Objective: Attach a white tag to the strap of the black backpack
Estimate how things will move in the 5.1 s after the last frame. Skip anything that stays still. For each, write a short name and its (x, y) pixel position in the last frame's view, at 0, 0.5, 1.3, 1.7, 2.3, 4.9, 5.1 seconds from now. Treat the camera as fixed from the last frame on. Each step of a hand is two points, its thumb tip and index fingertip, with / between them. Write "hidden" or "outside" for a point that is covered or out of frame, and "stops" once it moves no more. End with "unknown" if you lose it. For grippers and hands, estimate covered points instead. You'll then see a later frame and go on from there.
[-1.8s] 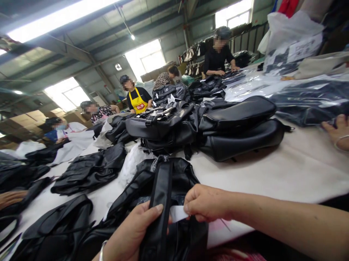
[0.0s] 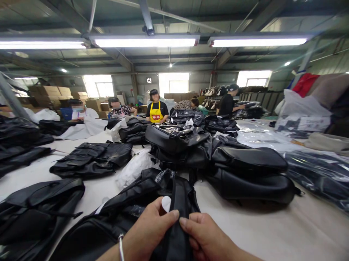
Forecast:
black backpack: (139, 221) (143, 219) (144, 216) (143, 218) (142, 219) hidden hidden
white tag: (166, 204) (190, 218) (181, 212) (179, 213) (178, 214) hidden hidden
left hand: (181, 211)/(179, 209) (182, 216)/(181, 208) (185, 217)/(184, 217) (181, 212)/(183, 226) (178, 208)/(181, 213) unknown
right hand: (180, 218)/(188, 233) (198, 217)/(202, 220) (185, 212)/(181, 216) (181, 212)/(177, 214) (185, 217)/(184, 222) unknown

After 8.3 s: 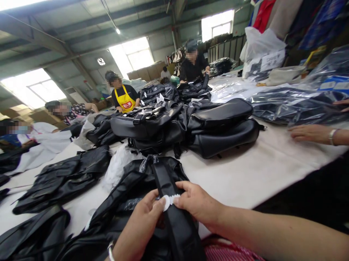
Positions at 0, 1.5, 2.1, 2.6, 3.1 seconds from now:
black backpack: (145, 214) (123, 241) hidden hidden hidden
white tag: (169, 201) (176, 198) hidden hidden hidden
left hand: (170, 198)/(170, 192) outside unknown
right hand: (173, 203)/(173, 188) (198, 198)/(198, 201) (206, 200)/(202, 197) (211, 198)/(208, 194) (212, 198)/(207, 193)

